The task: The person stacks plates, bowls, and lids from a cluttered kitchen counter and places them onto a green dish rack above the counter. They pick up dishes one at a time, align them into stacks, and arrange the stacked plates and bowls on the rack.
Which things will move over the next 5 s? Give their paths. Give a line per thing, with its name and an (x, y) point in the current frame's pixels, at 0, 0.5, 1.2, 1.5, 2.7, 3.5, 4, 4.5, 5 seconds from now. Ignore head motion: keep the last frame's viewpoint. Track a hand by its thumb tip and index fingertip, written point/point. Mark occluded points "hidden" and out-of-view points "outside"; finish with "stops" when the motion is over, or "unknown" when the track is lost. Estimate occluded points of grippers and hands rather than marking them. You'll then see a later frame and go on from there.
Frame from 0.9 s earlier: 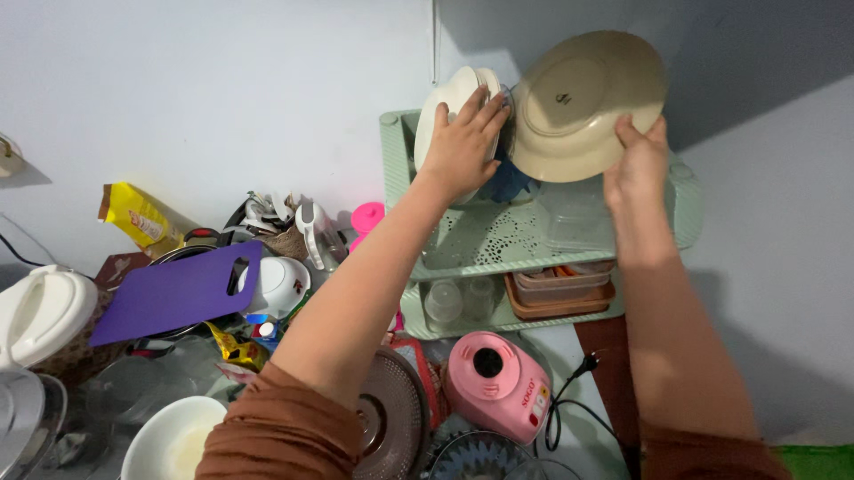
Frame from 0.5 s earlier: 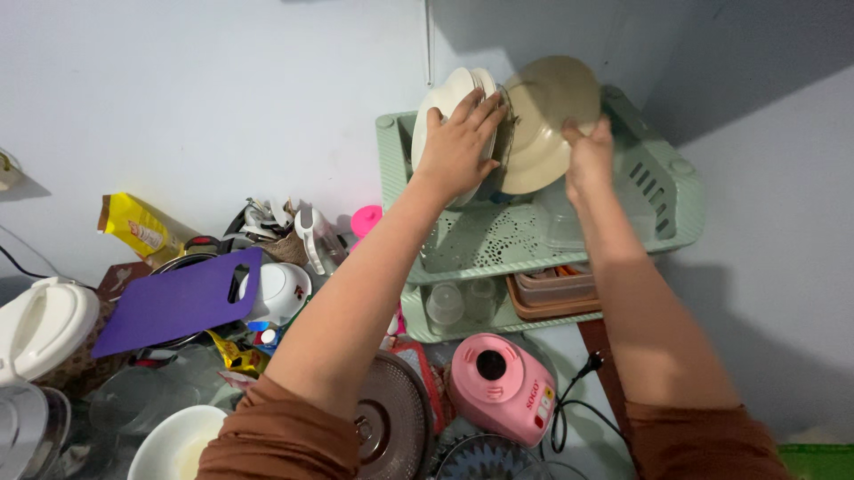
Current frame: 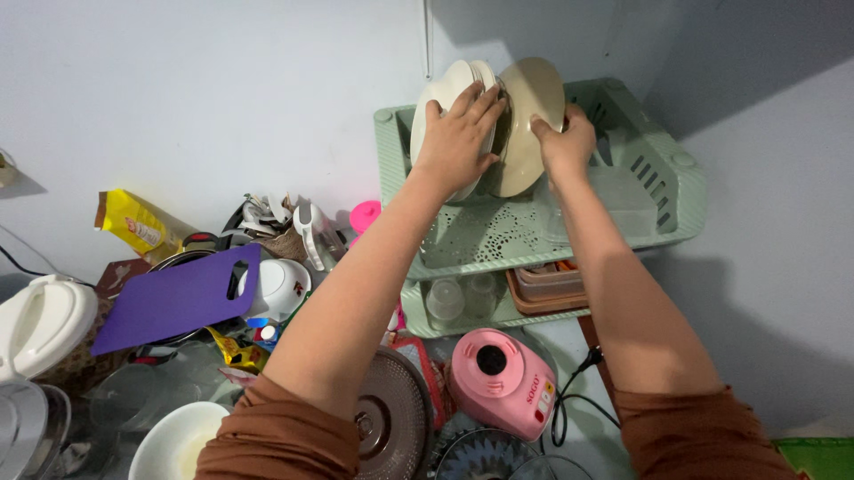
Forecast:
left hand: (493, 162)/(501, 98) (493, 162)/(502, 99) (495, 162)/(506, 98) (493, 205)/(487, 141) outside outside outside outside outside
right hand: (533, 114)/(547, 106) (515, 113)/(541, 94) (515, 143)/(560, 97) (516, 226)/(545, 197) outside outside outside outside outside

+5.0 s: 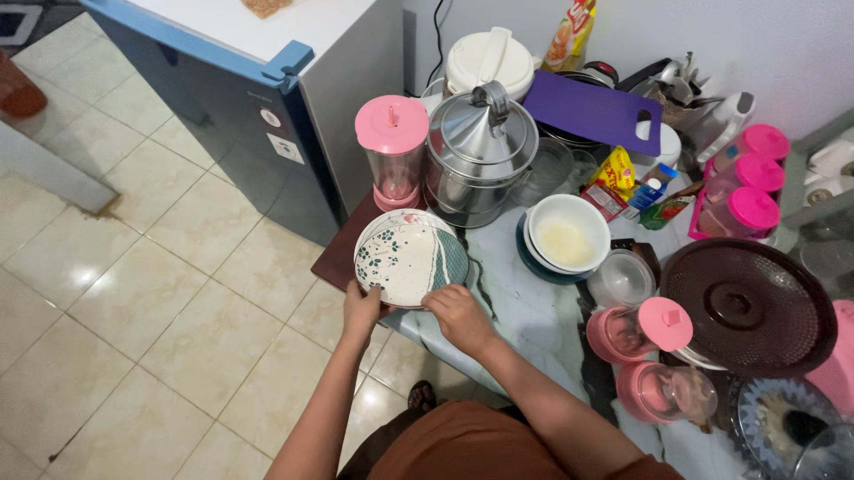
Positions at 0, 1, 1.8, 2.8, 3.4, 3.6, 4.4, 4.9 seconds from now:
white and teal floral plate: (411, 260) (564, 289) (792, 336) outside outside outside outside outside
left hand: (380, 278)/(375, 276) (502, 271)/(503, 239) (705, 351)/(695, 330) (815, 340)/(811, 354) outside outside outside outside
right hand: (433, 310)/(427, 304) (627, 325)/(633, 302) outside outside outside outside outside outside

